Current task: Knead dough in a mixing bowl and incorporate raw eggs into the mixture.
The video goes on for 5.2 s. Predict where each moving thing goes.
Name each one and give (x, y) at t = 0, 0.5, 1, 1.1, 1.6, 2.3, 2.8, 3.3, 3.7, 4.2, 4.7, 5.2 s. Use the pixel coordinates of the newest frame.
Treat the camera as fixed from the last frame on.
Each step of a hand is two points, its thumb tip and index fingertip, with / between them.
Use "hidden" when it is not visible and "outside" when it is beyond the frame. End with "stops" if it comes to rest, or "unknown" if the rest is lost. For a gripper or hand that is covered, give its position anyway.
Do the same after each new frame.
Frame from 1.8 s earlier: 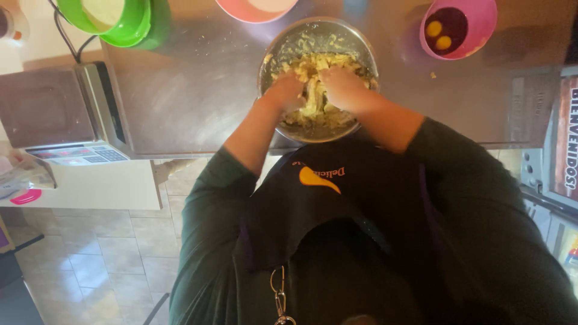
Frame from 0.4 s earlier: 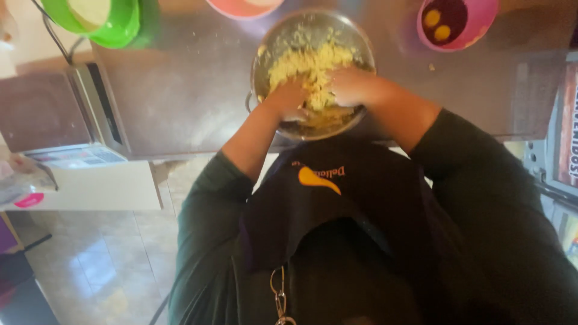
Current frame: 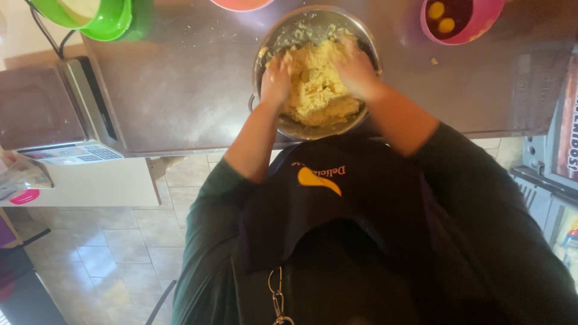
yellow dough: (317, 83) (318, 92) (320, 87) (317, 91) (314, 81) (319, 80) (315, 79) (316, 65) (318, 69) (321, 78) (314, 81) (322, 99)
magenta plastic bowl: (461, 14) (461, 14) (461, 14) (461, 14) (461, 14) (461, 14) (461, 14) (461, 14) (461, 14) (461, 14) (451, 27) (326, 34)
left hand: (288, 62)/(277, 51) (313, 120)/(308, 106) (299, 85)/(304, 78) (304, 92)/(304, 80) (286, 40)/(290, 50) (301, 83)/(308, 78) (302, 102)/(293, 74) (295, 89)/(298, 70) (322, 101)/(322, 84) (342, 119)/(331, 82) (322, 117)/(318, 93) (324, 83)/(314, 49)
right hand: (330, 53)/(339, 34) (330, 116)/(330, 111) (338, 78)/(331, 76) (343, 81)/(332, 84) (306, 42)/(312, 38) (336, 84)/(318, 67) (349, 98)/(327, 71) (317, 93)/(318, 71) (325, 124)/(315, 99) (469, 46)/(473, 31) (464, 45)/(452, 44) (364, 29)/outside

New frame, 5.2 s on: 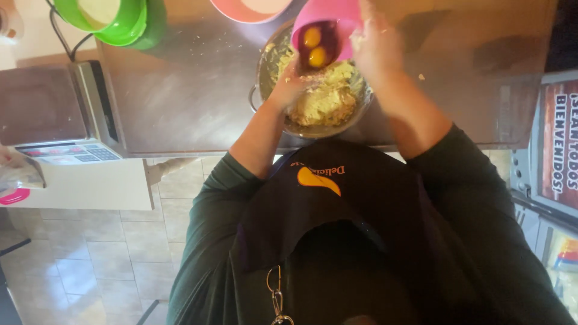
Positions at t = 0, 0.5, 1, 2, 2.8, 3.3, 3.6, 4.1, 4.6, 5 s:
yellow dough: (321, 95) (317, 85) (318, 80) (318, 81) (316, 82) (317, 83) (315, 82) (322, 81) (317, 81) (315, 83)
magenta plastic bowl: (328, 30) (336, 14) (450, 26) (457, 19) stops
left hand: (323, 79)/(314, 49) (315, 94)/(314, 72) (321, 89)/(320, 71) (297, 33)/(301, 49) (299, 77)/(305, 69) (292, 65)/(279, 58) (295, 41)/(294, 50) (302, 107)/(308, 95) (305, 89)/(305, 60) (295, 39)/(292, 52)
right hand: (362, 30)/outside (380, 23)/(376, 0) (454, 40)/(454, 38) (329, 33)/(326, 49) (330, 78)/(322, 81) (333, 51)/(340, 46) (312, 54)/(330, 51) (339, 99)/(335, 82) (339, 88)/(332, 60) (313, 40)/(315, 45)

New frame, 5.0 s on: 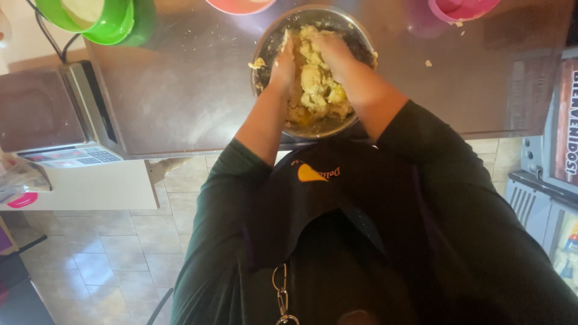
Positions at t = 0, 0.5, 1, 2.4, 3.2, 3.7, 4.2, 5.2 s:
yellow dough: (314, 79) (316, 86) (317, 84) (315, 82) (315, 80) (312, 79) (315, 68) (319, 66)
left hand: (290, 35)/(289, 46) (309, 118)/(303, 107) (296, 83)/(304, 79) (313, 86)/(283, 73) (303, 108)/(290, 94) (310, 105)/(303, 102) (316, 105)/(312, 95) (312, 50)/(317, 53)
right hand: (310, 33)/(313, 38) (323, 120)/(326, 107) (328, 68)/(325, 71) (324, 111)/(333, 74) (332, 97)/(337, 90) (329, 104)/(323, 75) (339, 116)/(337, 65) (320, 41)/(319, 46)

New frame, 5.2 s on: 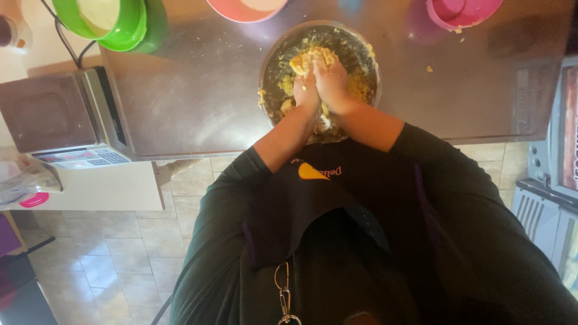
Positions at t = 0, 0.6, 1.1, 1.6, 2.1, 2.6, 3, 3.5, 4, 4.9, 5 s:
steel mixing bowl: (321, 82) (321, 82) (321, 82) (321, 82) (321, 82) (321, 82) (321, 82) (321, 82) (321, 82) (313, 92) (311, 92)
yellow dough: (318, 81) (318, 90) (314, 83) (308, 85) (314, 83) (315, 85) (314, 100) (312, 90) stops
left hand: (311, 66)/(316, 68) (305, 82)/(299, 83) (304, 74)/(304, 74) (303, 122)/(293, 114) (298, 85)/(295, 59) (306, 75)/(307, 68) (302, 95)/(303, 95) (303, 122)/(302, 117) (304, 72)/(301, 62) (337, 116)/(339, 106) (339, 108)/(335, 93)
right hand: (318, 57)/(318, 62) (313, 76)/(313, 72) (316, 63)/(315, 68) (327, 121)/(325, 97) (329, 82)/(320, 54) (317, 68)/(315, 68) (322, 88)/(324, 81) (324, 82)/(326, 86) (316, 67)/(315, 54) (332, 61)/(329, 65) (332, 63)/(329, 65)

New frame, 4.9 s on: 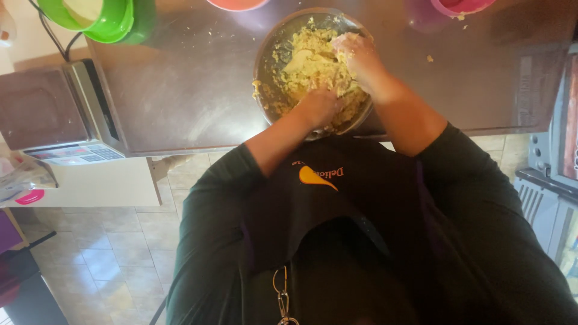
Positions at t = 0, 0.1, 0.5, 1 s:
steel mixing bowl: (315, 73) (314, 72) (312, 83) (320, 52)
yellow dough: (314, 72) (318, 70) (316, 85) (324, 65)
left hand: (340, 99)/(342, 88) (342, 90)/(338, 74) (310, 87)/(309, 69) (342, 50)/(325, 61)
right hand: (336, 40)/(332, 44) (335, 41)/(333, 44) (337, 81)/(341, 54) (345, 3)/(349, 8)

